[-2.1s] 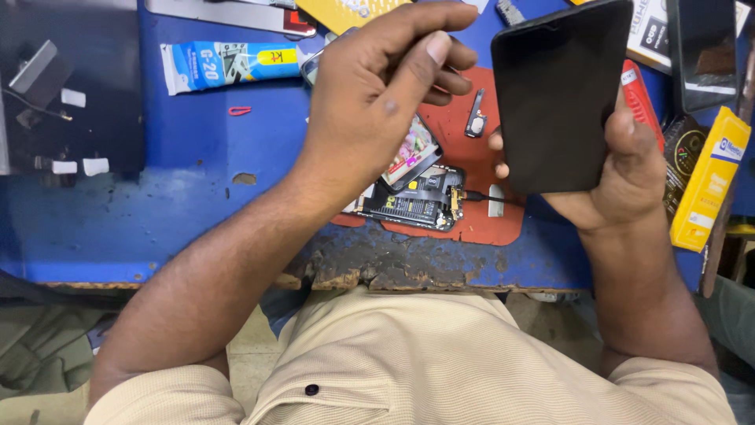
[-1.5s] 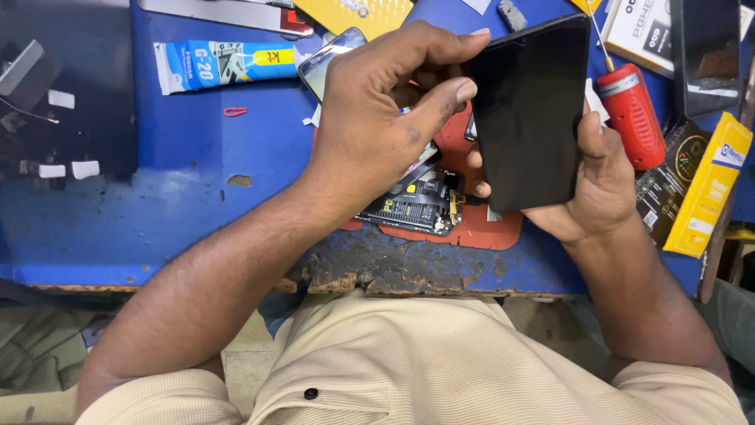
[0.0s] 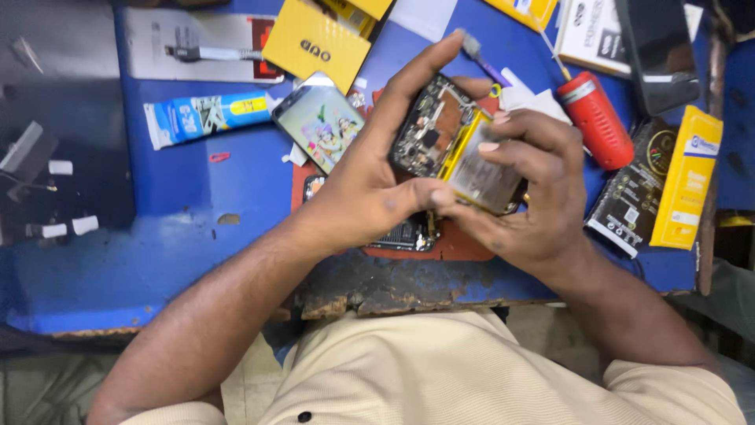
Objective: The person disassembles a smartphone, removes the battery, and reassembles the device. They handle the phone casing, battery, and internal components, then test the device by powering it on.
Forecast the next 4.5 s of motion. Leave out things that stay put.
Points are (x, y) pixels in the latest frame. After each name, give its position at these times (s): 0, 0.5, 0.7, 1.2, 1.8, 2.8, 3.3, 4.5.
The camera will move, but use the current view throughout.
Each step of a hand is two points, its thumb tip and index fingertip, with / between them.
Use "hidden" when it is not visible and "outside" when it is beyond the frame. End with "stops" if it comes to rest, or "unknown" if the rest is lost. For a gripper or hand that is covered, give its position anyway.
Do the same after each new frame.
black smartphone with open back and yellow-edged battery: (462, 148) (447, 183) (446, 193) (450, 196) (445, 202) (451, 189) (450, 190) (447, 195)
left hand: (452, 206)/(440, 49) (397, 161)/(462, 76) (411, 165)/(468, 84) (414, 140)/(477, 97) (449, 161)/(476, 104) (409, 132)/(479, 94) (412, 130)/(474, 99) (438, 201)/(461, 116)
right hand: (441, 199)/(493, 144) (476, 161)/(481, 149) (474, 171)/(478, 159) (476, 190)/(478, 177) (457, 199)/(455, 181) (451, 213)/(448, 195) stops

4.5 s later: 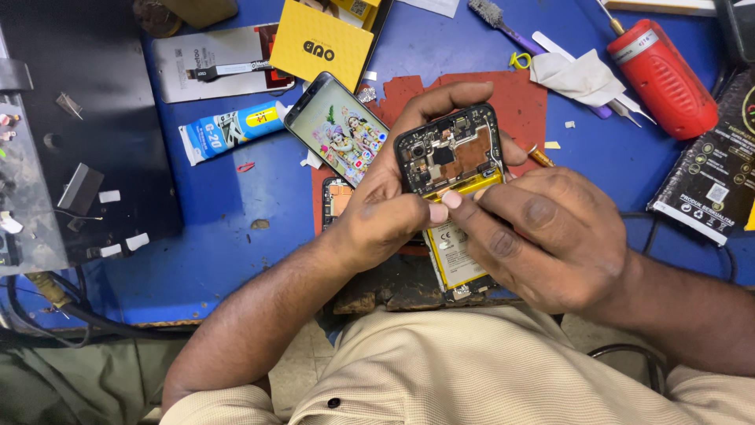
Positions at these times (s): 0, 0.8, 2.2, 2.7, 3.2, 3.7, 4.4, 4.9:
black smartphone with open back and yellow-edged battery: (458, 197) (452, 203) (451, 209) (453, 212) (458, 199) (460, 205) (475, 218) (466, 268)
left hand: (443, 209)/(475, 97) (429, 209)/(472, 104) (424, 197)/(466, 124) (424, 202)/(466, 129) (438, 206)/(457, 133) (453, 200)/(458, 137) (456, 217)/(463, 153) (441, 270)/(455, 178)
right hand: (469, 217)/(456, 199) (467, 225)/(451, 203) (471, 225)/(450, 187) (473, 224)/(450, 188) (474, 216)/(463, 194) (475, 214)/(465, 198) (538, 218)/(527, 197) outside

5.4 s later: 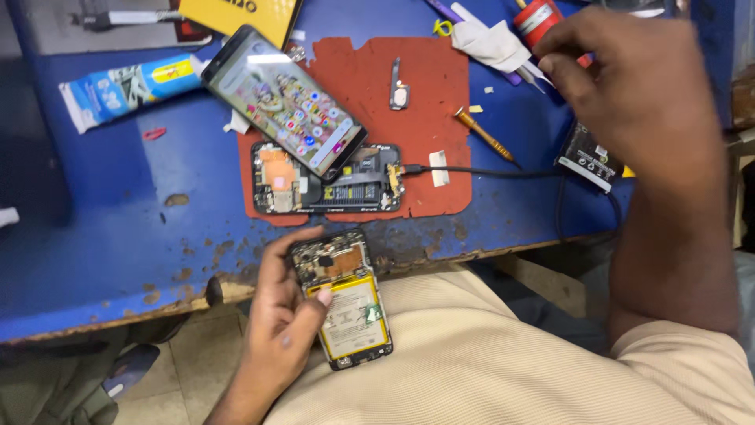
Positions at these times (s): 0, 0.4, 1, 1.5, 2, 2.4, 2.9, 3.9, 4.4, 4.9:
black smartphone with open back and yellow-edged battery: (342, 299) (352, 303) (348, 302) (343, 301) (342, 290) (345, 286) (349, 281) (347, 287) stops
small flat metal blade: (439, 169) (439, 169) (439, 169) (459, 125) (461, 192) (447, 287) (421, 268) (381, 268) (361, 268) (358, 270)
left hand: (325, 293)/(314, 232) (337, 294)/(327, 225) (334, 296)/(322, 220) (329, 295)/(313, 220) (329, 290)/(310, 213) (332, 284)/(311, 216) (333, 282)/(315, 217) (329, 287)/(312, 222) stops
right hand: (570, 70)/(574, 52) (536, 82)/(526, 52) (440, 161)/(422, 155) (461, 141)/(468, 124) (381, 274)/(382, 232) (421, 277)/(409, 270) (427, 263)/(410, 256) (419, 254)/(409, 249) (359, 270)/(357, 257) (357, 269)/(349, 261)

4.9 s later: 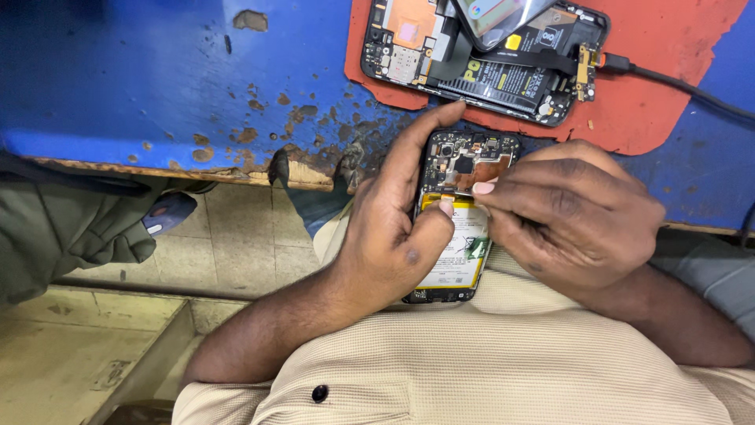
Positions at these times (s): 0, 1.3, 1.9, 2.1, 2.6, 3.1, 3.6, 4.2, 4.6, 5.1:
right hand: (479, 197)/(488, 183) (474, 225)/(474, 191) (472, 213)/(479, 189) (470, 211)/(480, 186) (476, 213)/(475, 182) (471, 216)/(474, 186) (483, 200)/(501, 182) (477, 213)/(494, 192) (476, 213)/(490, 188) (476, 216)/(488, 189)

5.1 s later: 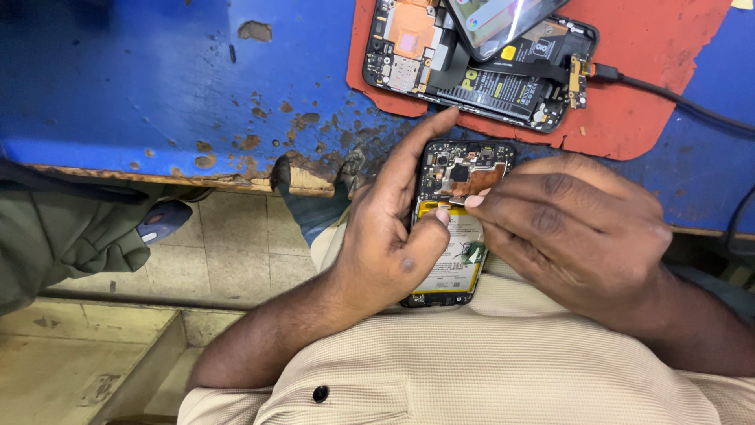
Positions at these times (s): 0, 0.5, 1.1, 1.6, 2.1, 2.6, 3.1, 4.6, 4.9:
small flat metal blade: (460, 207) (457, 210) (479, 202) (545, 176) (470, 202) (459, 204) hidden (719, 109) (739, 64)
right hand: (471, 220)/(484, 193) (471, 222)/(481, 193) (489, 208)/(508, 196) (556, 185)/(579, 172) (486, 203)/(500, 188) (468, 209)/(481, 190) (469, 228)/(475, 195) (544, 248)/(570, 183) (520, 267)/(575, 173)

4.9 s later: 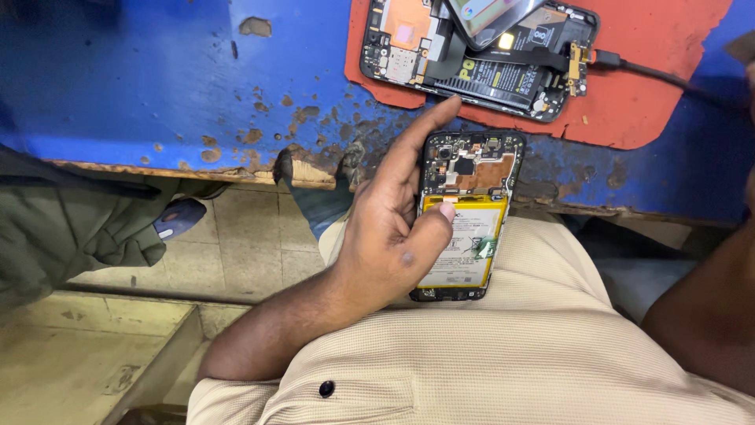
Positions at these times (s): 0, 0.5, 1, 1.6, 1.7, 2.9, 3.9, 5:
black smartphone with open back and yellow-edged battery: (465, 215) (497, 150) (530, 157) (544, 170) (537, 172) (528, 177) stops
small flat metal blade: (742, 47) outside stops
left hand: (441, 211)/(442, 109) (471, 190)/(403, 72) (465, 177)/(458, 68) (457, 187)/(474, 92) (451, 190)/(468, 98) (451, 194)/(467, 109) (452, 196)/(469, 109) (472, 209)/(485, 113)
right hand: (524, 260)/(576, 164) (508, 248)/(563, 130) (546, 215)/(521, 184) (542, 224)/(521, 199) (534, 220)/(521, 204) (521, 220)/(511, 211) (528, 216)/(512, 212) (525, 214)/(523, 207)

